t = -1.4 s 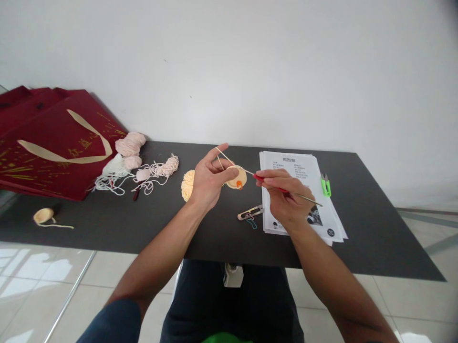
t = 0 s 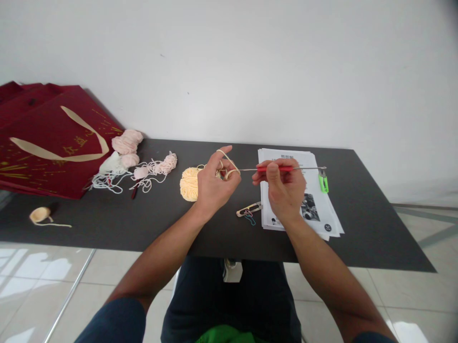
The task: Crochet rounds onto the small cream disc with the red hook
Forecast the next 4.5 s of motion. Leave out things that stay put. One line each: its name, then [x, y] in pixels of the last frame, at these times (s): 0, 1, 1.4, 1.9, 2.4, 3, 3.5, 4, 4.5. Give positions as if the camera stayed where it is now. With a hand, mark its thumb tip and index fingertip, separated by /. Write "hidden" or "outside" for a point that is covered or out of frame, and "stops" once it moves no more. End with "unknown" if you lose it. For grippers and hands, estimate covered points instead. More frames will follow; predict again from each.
red crochet hook: [276, 169] [266, 169] [269, 172] [268, 173] [273, 168] [282, 169] [281, 175] [260, 195] [268, 174]
small cream crocheted disc with orange marker: [235, 176] [240, 178] [248, 181] [247, 182] [245, 182] [243, 182] [241, 179] [245, 174] [243, 174]
left hand: [236, 173]/[231, 148] [243, 170]/[233, 149] [251, 177]/[242, 155] [248, 178]/[241, 152] [245, 175]/[237, 150] [243, 174]/[234, 150] [239, 172]/[232, 150] [242, 166]/[227, 153] [242, 169]/[231, 148]
right hand: [272, 163]/[273, 165] [253, 171]/[261, 167] [254, 171]/[264, 169] [253, 172]/[264, 170] [263, 167]/[268, 166] [266, 170]/[276, 168] [260, 175]/[272, 173] [250, 191]/[247, 186] [254, 175]/[260, 170]

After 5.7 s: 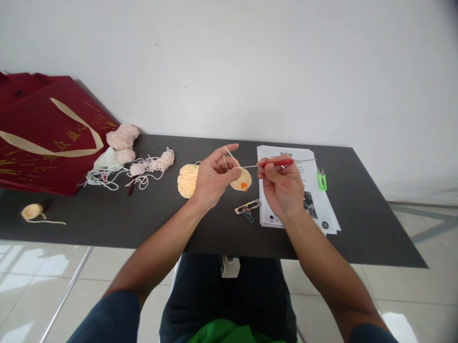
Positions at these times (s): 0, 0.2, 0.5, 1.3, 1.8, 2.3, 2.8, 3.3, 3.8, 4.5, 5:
red crochet hook: [276, 163] [268, 164] [267, 166] [263, 170] [275, 165] [274, 170] [271, 170] [272, 172] [268, 165] [259, 168] [263, 167]
small cream crocheted disc with orange marker: [242, 179] [242, 176] [238, 176] [233, 175] [232, 177] [223, 178] [230, 177] [220, 180] [229, 175] [235, 176] [237, 176]
left hand: [243, 171]/[238, 146] [243, 169]/[233, 143] [242, 167]/[226, 136] [240, 165]/[229, 140] [239, 167]/[228, 139] [232, 173]/[235, 143] [238, 172]/[228, 135] [229, 176]/[238, 146] [241, 172]/[239, 158] [239, 169]/[228, 141] [241, 168]/[226, 138]
right hand: [265, 165]/[271, 165] [259, 164]/[263, 165] [264, 162]/[260, 164] [256, 169]/[254, 165] [269, 164]/[271, 164] [267, 170]/[269, 170] [263, 169]/[266, 167] [265, 173]/[267, 172] [265, 162]/[264, 164] [255, 165]/[253, 165] [259, 165]/[259, 166]

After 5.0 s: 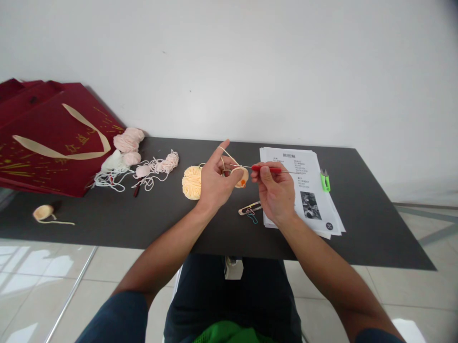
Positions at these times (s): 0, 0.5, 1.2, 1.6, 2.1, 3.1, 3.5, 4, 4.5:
red crochet hook: [267, 169] [279, 169] [270, 182] [258, 186] [268, 169] [280, 174] [277, 168] [268, 166] [258, 186]
left hand: [245, 170]/[230, 140] [243, 168]/[227, 141] [236, 165]/[222, 143] [237, 161]/[222, 145] [241, 166]/[230, 143] [238, 173]/[238, 148] [239, 173]/[240, 151] [242, 168]/[235, 145] [239, 162]/[230, 143]
right hand: [263, 167]/[262, 167] [271, 168]/[273, 169] [259, 179]/[259, 177] [248, 183]/[247, 176] [259, 170]/[261, 167] [269, 173]/[274, 172] [270, 167]/[273, 168] [263, 163]/[264, 164] [247, 187]/[247, 178]

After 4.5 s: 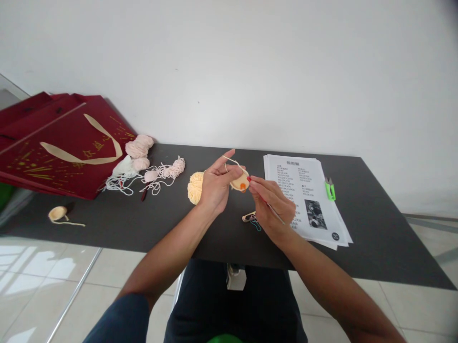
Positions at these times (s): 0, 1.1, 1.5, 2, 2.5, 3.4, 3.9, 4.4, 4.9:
red crochet hook: [261, 193] [277, 176] [278, 180] [272, 173] [266, 176] [279, 177] [278, 180] [262, 192] [272, 177]
small cream crocheted disc with orange marker: [240, 179] [234, 184] [228, 185] [237, 181] [241, 182] [243, 183] [242, 181] [243, 176] [246, 178]
left hand: [243, 169]/[234, 150] [242, 178]/[240, 152] [236, 182]/[245, 159] [247, 178]/[245, 170] [249, 176]/[242, 154] [244, 175]/[237, 153] [242, 173]/[232, 151] [242, 168]/[228, 152] [246, 174]/[237, 154]
right hand: [251, 194]/[251, 185] [269, 176]/[273, 175] [269, 180]/[273, 179] [268, 173]/[269, 172] [262, 174]/[262, 173] [271, 176]/[276, 176] [268, 179]/[274, 178] [254, 191]/[254, 185] [263, 178]/[265, 173]

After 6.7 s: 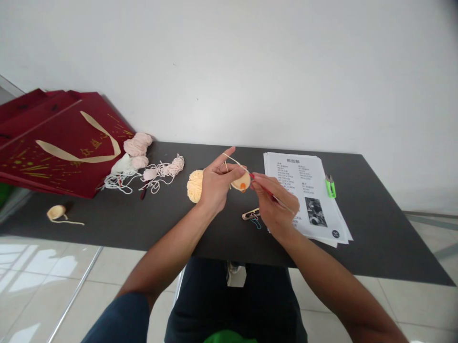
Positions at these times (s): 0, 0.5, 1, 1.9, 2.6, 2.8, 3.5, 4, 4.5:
red crochet hook: [265, 189] [271, 174] [278, 172] [279, 179] [265, 174] [266, 174] [269, 174] [282, 176] [281, 179]
small cream crocheted disc with orange marker: [241, 179] [240, 181] [237, 182] [226, 186] [242, 183] stops
left hand: [246, 169]/[235, 148] [248, 172]/[240, 151] [245, 173]/[239, 151] [233, 181]/[245, 167] [247, 174]/[243, 155] [248, 174]/[239, 149] [247, 176]/[238, 149] [245, 175]/[238, 151] [242, 175]/[237, 153]
right hand: [254, 186]/[256, 178] [265, 174]/[268, 172] [271, 173]/[276, 171] [270, 179]/[275, 177] [262, 172]/[262, 171] [263, 171]/[264, 171] [265, 172]/[265, 172] [274, 175]/[279, 176] [272, 179]/[277, 178]

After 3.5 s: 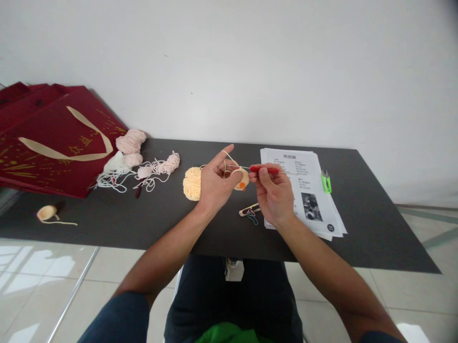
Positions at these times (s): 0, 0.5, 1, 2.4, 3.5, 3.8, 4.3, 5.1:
red crochet hook: [266, 170] [278, 172] [277, 175] [274, 173] [271, 167] [266, 168] [256, 188] [274, 168]
small cream crocheted disc with orange marker: [241, 179] [241, 178] [240, 178] [242, 178] [240, 179] [237, 179] [234, 174] [229, 178]
left hand: [244, 172]/[234, 146] [241, 171]/[234, 147] [238, 171]/[233, 149] [243, 173]/[237, 150] [245, 172]/[243, 160] [242, 169]/[240, 154] [239, 162]/[234, 149] [238, 172]/[238, 152]
right hand: [261, 168]/[262, 168] [270, 171]/[276, 171] [268, 175]/[273, 174] [264, 173]/[268, 172] [266, 167]/[269, 166] [261, 166]/[263, 166] [246, 189]/[246, 182] [273, 168]/[273, 167]

